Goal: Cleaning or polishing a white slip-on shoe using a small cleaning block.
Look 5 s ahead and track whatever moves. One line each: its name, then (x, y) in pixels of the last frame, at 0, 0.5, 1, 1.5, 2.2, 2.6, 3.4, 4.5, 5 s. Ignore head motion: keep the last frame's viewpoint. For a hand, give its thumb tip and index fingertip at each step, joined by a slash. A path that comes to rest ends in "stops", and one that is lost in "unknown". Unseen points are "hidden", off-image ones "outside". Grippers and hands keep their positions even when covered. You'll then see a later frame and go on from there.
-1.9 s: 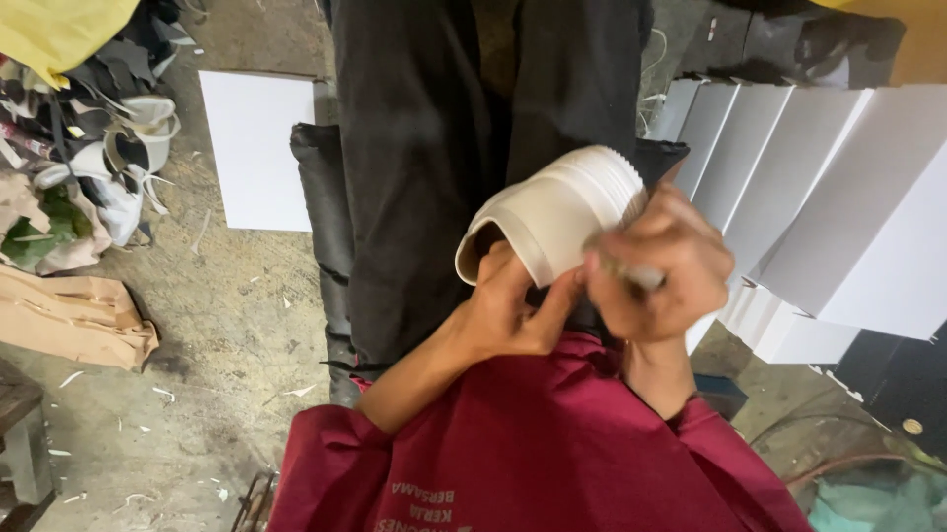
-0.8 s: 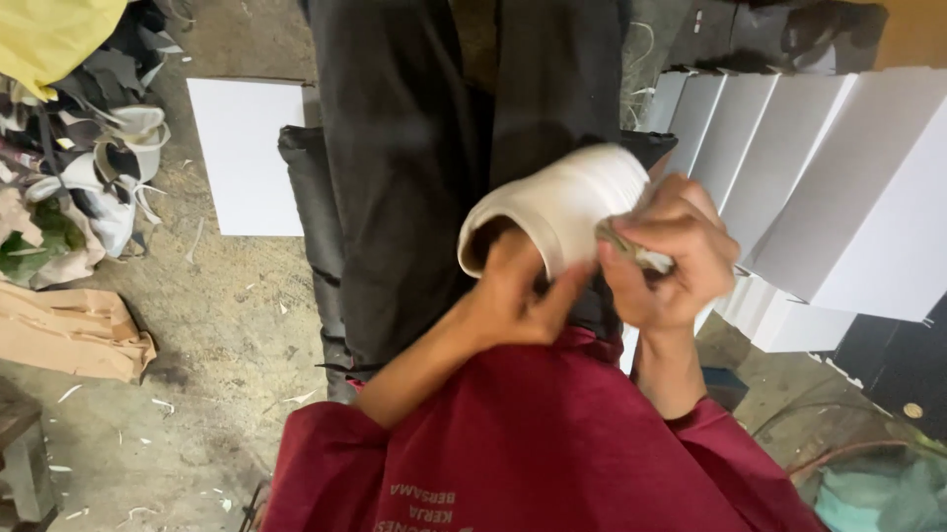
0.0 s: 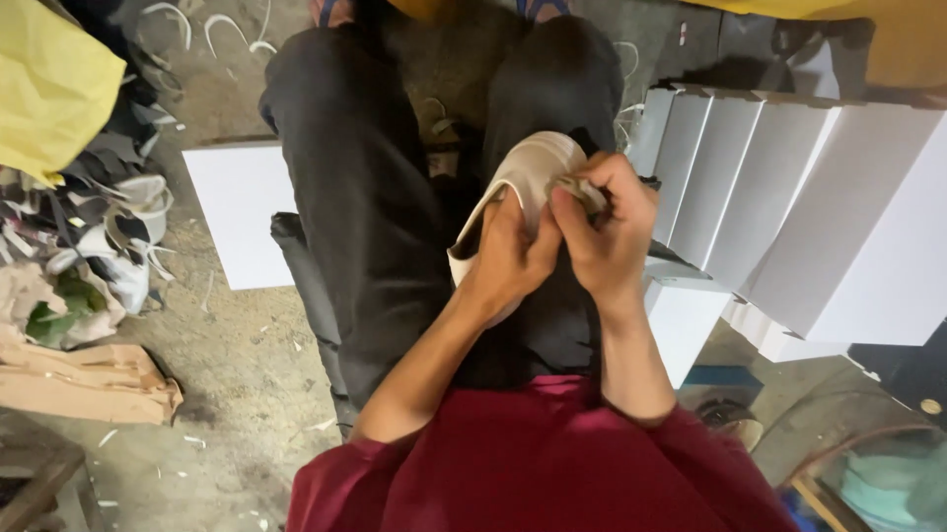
white slip-on shoe: (521, 192) (506, 189) (523, 230) (527, 272) (512, 265) (520, 268) (518, 279) (541, 313) (533, 312)
small beige cleaning block: (580, 194) (567, 174) (621, 215) (570, 328) (586, 288) (607, 290) (576, 336) (655, 367) (591, 358)
left hand: (551, 207)/(540, 216) (529, 197)/(527, 202) (539, 252)/(534, 247) (548, 322)/(537, 324) (535, 302)/(527, 305) (541, 305)/(531, 302) (529, 326)/(515, 331) (556, 356)/(550, 361) (562, 361)/(548, 364)
right hand: (552, 186)/(571, 196) (540, 169)/(557, 176) (618, 214)/(627, 213) (538, 323)/(554, 308) (564, 276)/(582, 278) (591, 286)/(607, 281) (538, 315)/(563, 329) (634, 370)/(654, 347) (566, 350)/(579, 344)

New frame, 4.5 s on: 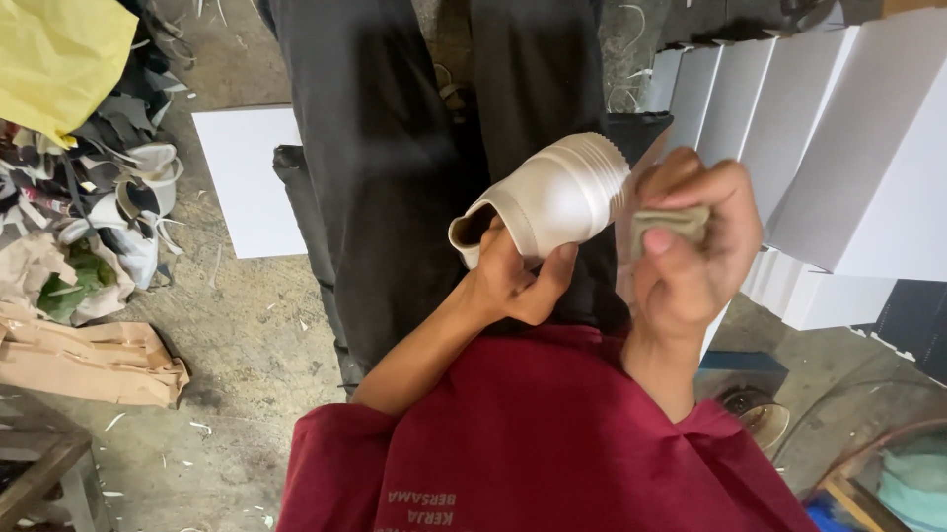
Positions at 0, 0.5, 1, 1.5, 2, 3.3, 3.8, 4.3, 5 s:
white slip-on shoe: (545, 199) (536, 192) (532, 179) (532, 194) (535, 189) (556, 191) (552, 111) (516, 127) (473, 142)
small beige cleaning block: (669, 228) (598, 216) (637, 184) (643, 169) (607, 208) (662, 186) (627, 114) (583, 106) (573, 154)
left hand: (562, 245)/(556, 254) (568, 242)/(553, 250) (537, 225)/(527, 234) (558, 238)/(546, 252) (567, 226)/(542, 247) (617, 249)/(617, 199) (577, 183)/(542, 89) (550, 166)/(516, 150) (516, 201)/(513, 159)
right hand: (646, 230)/(667, 210) (570, 208)/(585, 205) (626, 183)/(640, 179) (620, 169)/(641, 171) (592, 191)/(597, 204) (654, 184)/(663, 171) (620, 108)/(627, 98) (577, 100)/(579, 94) (565, 156)/(576, 134)

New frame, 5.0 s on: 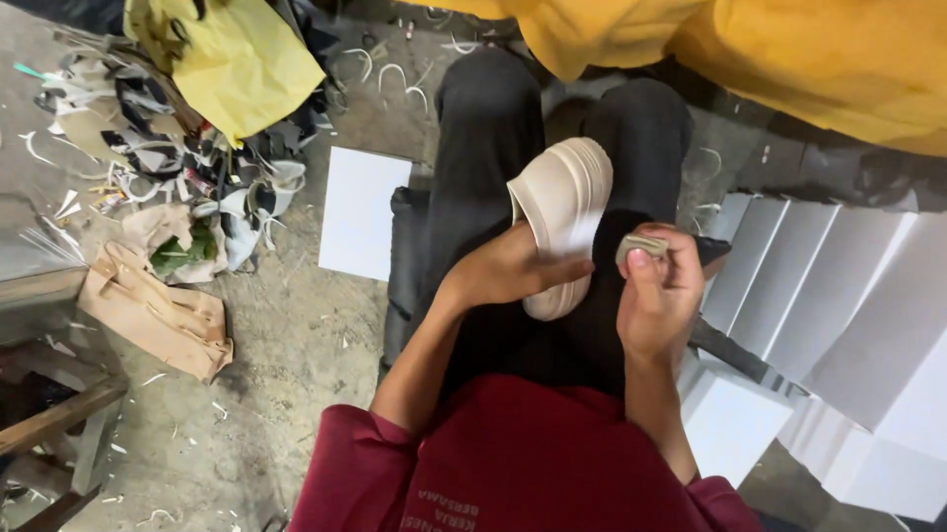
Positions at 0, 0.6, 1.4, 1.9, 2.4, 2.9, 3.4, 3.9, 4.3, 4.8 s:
white slip-on shoe: (562, 219) (571, 207) (580, 202) (566, 293) (542, 309) (531, 311) (550, 313) (552, 306) (590, 279) (613, 252)
small beige cleaning block: (642, 250) (576, 248) (611, 234) (730, 284) (616, 276) (601, 253) (628, 266) (718, 243) (724, 210) (678, 201)
left hand: (586, 274)/(591, 241) (594, 290)/(586, 275) (598, 267)/(580, 239) (561, 284)/(558, 271) (585, 282)/(583, 277) (571, 273)/(575, 268) (580, 290)/(579, 282) (602, 264)/(606, 240) (623, 238)/(627, 235) (620, 234)/(616, 226)
right hand: (636, 249)/(648, 235) (555, 245)/(571, 240) (594, 227)/(607, 226) (714, 285)/(738, 271) (596, 271)/(608, 266) (598, 239)/(604, 262) (617, 265)/(626, 254) (714, 237)/(720, 246) (722, 204)/(716, 208) (676, 193)/(674, 195)

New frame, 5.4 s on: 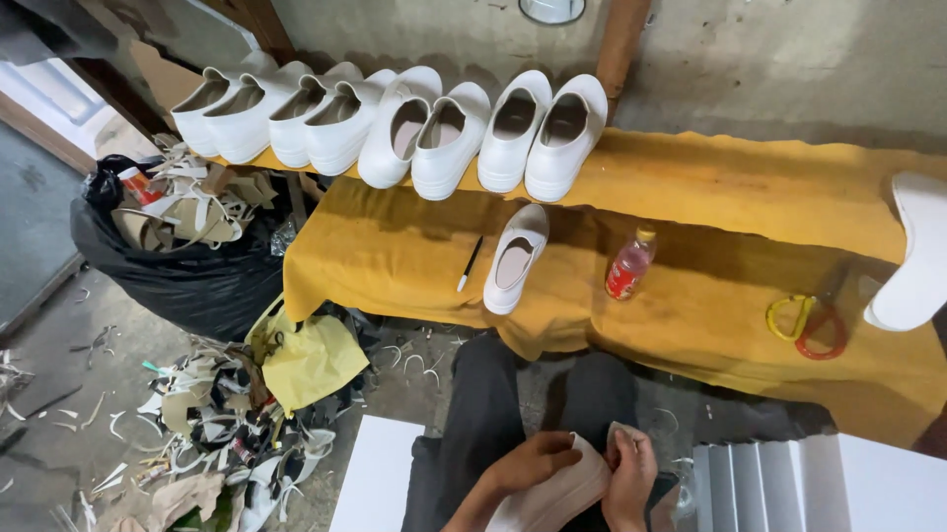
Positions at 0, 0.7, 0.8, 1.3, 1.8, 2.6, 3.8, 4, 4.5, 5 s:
white slip-on shoe: (559, 495) (553, 506) (555, 504) (532, 464) (529, 447) (531, 458) (543, 463) (530, 460) (533, 461) (525, 446)
small beige cleaning block: (623, 436) (627, 439) (625, 439) (631, 422) (654, 455) (623, 458) (589, 475) (580, 483) hidden hidden
left hand: (581, 453)/(574, 461) (583, 455)/(576, 442) (583, 455)/(578, 442) (602, 464)/(580, 426) (578, 476)/(556, 438) (583, 524)/(580, 516) (525, 437)/(556, 452) (486, 423)/(534, 441) (489, 436)/(541, 450) (458, 425)/(521, 430)
right hand: (625, 428)/(619, 437) (618, 440)/(620, 465) (621, 439)/(616, 441) (625, 421)/(624, 426) (653, 451)/(661, 456) (612, 456)/(627, 453) (585, 472)/(588, 469) (569, 489)/(574, 485) (525, 506)/(516, 505) (663, 419)/(670, 421)

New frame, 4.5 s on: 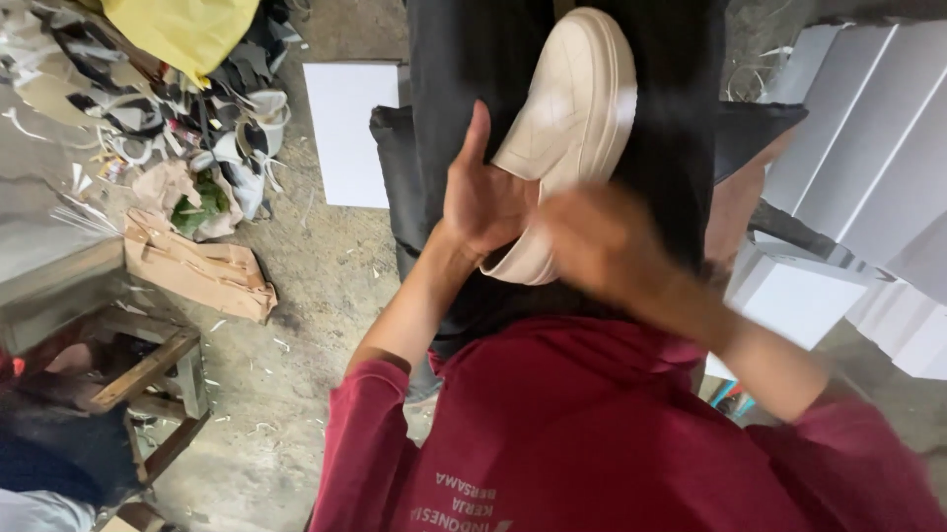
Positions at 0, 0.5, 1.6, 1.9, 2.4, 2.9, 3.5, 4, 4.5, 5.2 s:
white slip-on shoe: (565, 140) (550, 124) outside outside outside outside outside outside outside (483, 49)
left hand: (482, 104)/(580, 118) (413, 106)/(543, 86) (196, 48)/outside (208, 55)/outside (221, 71)/outside (263, 97)/outside (367, 148)/outside (411, 158)/(450, 10) (421, 164)/(455, 9) (482, 208)/(489, 64)
right hand: (550, 216)/(535, 213) (880, 15)/(897, 19) (692, 116)/(706, 118) stops

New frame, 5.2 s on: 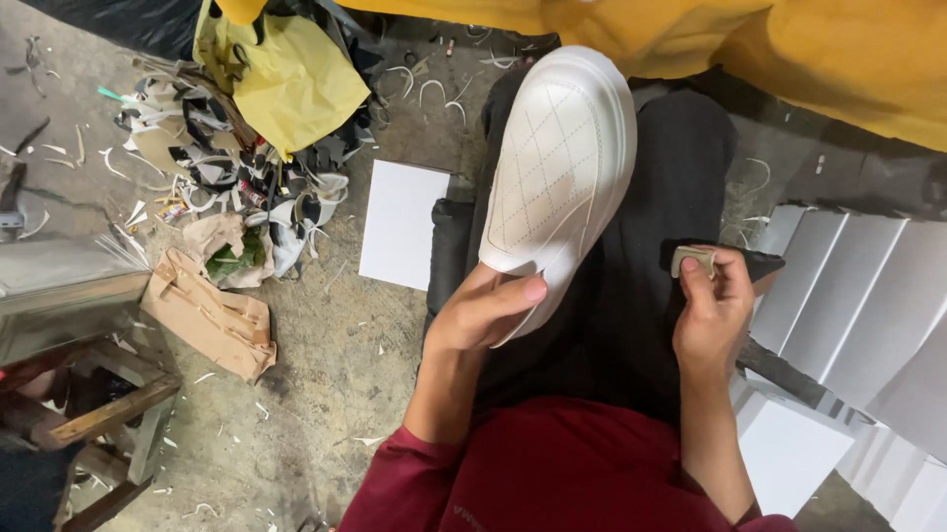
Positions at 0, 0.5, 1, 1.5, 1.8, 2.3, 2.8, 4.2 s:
white slip-on shoe: (559, 180) (573, 187) (573, 187) (575, 187) (576, 187) (575, 184) (573, 186) (567, 222)
left hand: (539, 284)/(559, 190) (551, 292)/(561, 194) (548, 294)/(556, 202) (553, 291)/(560, 195) (558, 289)/(565, 190) (558, 288)/(567, 192) (557, 289)/(563, 194) (577, 274)/(575, 215)

